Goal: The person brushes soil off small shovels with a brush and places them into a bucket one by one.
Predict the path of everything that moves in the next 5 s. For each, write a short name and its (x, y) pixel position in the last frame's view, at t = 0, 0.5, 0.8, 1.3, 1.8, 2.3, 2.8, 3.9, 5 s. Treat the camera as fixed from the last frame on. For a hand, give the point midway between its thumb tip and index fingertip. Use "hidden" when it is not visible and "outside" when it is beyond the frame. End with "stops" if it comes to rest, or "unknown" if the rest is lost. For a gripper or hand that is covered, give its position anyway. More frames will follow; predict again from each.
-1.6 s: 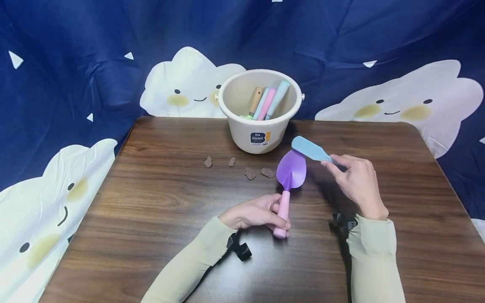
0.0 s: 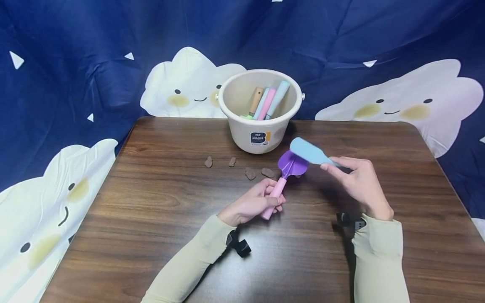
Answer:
purple shovel with pink handle: (283, 179) (277, 181) (278, 184) (281, 189) (285, 193) (283, 186) (281, 185) (285, 191) (281, 187)
light blue brush: (323, 160) (308, 176) (308, 176) (316, 166) (331, 156) (316, 162) (300, 176) (326, 160) (301, 178)
left hand: (288, 195) (286, 200) (289, 199) (290, 206) (291, 211) (291, 200) (288, 199) (291, 206) (291, 205)
right hand: (329, 164) (314, 181) (314, 180) (322, 170) (337, 159) (323, 165) (307, 180) (332, 163) (308, 182)

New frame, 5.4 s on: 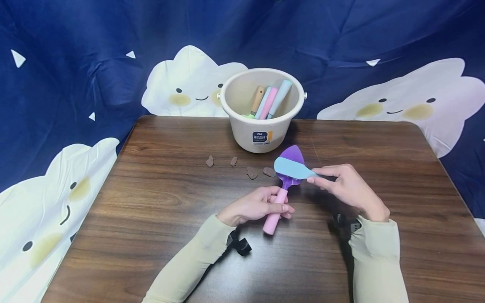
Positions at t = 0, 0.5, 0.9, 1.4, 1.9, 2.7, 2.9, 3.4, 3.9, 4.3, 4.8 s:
light blue brush: (308, 173) (313, 167) (325, 158) (313, 167) (306, 173) (333, 159) (324, 163) (312, 175) (322, 166) (332, 160) (319, 166)
right hand: (314, 178) (320, 169) (331, 161) (321, 170) (315, 176) (339, 162) (331, 168) (318, 181) (327, 172) (338, 164) (327, 172)

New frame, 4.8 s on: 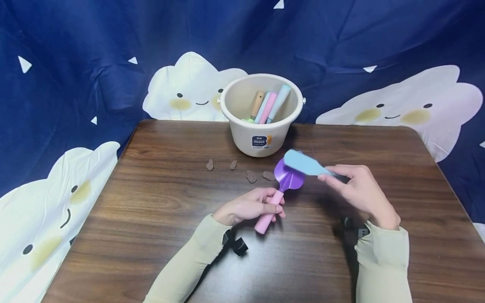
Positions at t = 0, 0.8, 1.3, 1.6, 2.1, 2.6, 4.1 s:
purple shovel with pink handle: (280, 191) (285, 196) (284, 197) (282, 193) (262, 155) (247, 132) (259, 116)
light blue brush: (318, 170) (324, 169) (333, 167) (335, 168) (336, 168) (337, 168) (340, 186)
left hand: (288, 208) (290, 213) (289, 212) (288, 208) (272, 169) (260, 132) (250, 169)
right hand: (325, 175) (331, 174) (339, 171) (342, 172) (345, 171) (345, 173) (350, 191)

